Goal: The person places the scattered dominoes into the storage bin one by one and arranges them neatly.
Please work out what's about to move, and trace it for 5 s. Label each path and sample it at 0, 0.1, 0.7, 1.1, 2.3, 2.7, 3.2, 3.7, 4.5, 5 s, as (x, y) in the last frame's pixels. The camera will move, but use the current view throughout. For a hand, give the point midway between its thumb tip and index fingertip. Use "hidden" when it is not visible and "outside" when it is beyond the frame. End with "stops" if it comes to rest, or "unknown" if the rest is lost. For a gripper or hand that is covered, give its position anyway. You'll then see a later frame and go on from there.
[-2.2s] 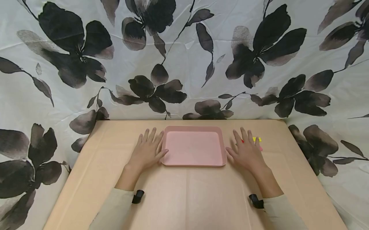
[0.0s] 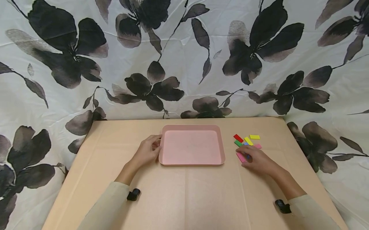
pink domino: (241, 157) (241, 157) (241, 155) (238, 152) (207, 137) (195, 134) (186, 135) (178, 135) (171, 139) (170, 139)
right hand: (238, 158) (239, 158) (238, 157) (236, 153) (205, 139) (192, 135) (183, 136) (175, 137) (167, 140) (168, 140)

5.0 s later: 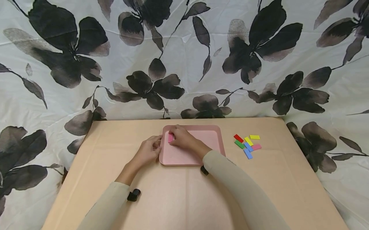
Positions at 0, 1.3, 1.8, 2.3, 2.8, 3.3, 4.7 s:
right hand: (168, 139) (193, 135) (220, 132) (242, 135) (253, 141) (253, 145) (255, 144)

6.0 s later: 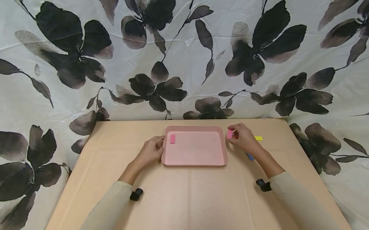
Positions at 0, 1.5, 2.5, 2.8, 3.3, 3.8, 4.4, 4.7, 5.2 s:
pink domino: (229, 134) (184, 139) (177, 138) stops
right hand: (228, 135) (180, 141) (175, 141) (174, 141) (174, 141) (174, 141) (174, 141) (174, 140) (185, 133)

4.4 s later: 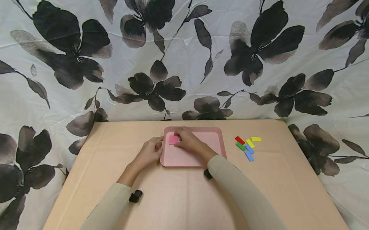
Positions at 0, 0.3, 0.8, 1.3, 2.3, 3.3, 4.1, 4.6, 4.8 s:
green domino: (241, 146) (241, 146) (241, 146) (241, 146) (241, 144) (237, 147) (233, 145) (224, 137) (217, 137)
right hand: (173, 142) (173, 141) (184, 134) (211, 131) (240, 144) (235, 149) (231, 145) (222, 139) (215, 138)

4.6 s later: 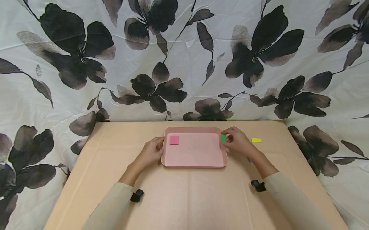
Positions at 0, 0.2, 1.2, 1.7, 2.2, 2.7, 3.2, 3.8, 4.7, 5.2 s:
green domino: (224, 138) (217, 137) (192, 135) (185, 137) (183, 138) stops
right hand: (222, 140) (215, 138) (189, 136) (183, 138) (180, 139) (179, 140) (179, 140) (179, 140) (179, 140) (183, 136)

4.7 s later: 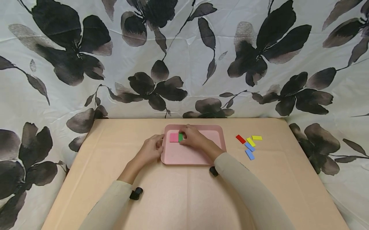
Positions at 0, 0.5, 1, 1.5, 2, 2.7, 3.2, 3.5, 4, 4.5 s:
red domino: (240, 139) (240, 139) (240, 139) (240, 139) (240, 139) (240, 142) (239, 142) (239, 141) (235, 139) (227, 137)
right hand: (178, 139) (182, 136) (199, 135) (224, 139) (238, 143) (238, 143) (237, 143) (237, 143) (234, 141) (225, 139)

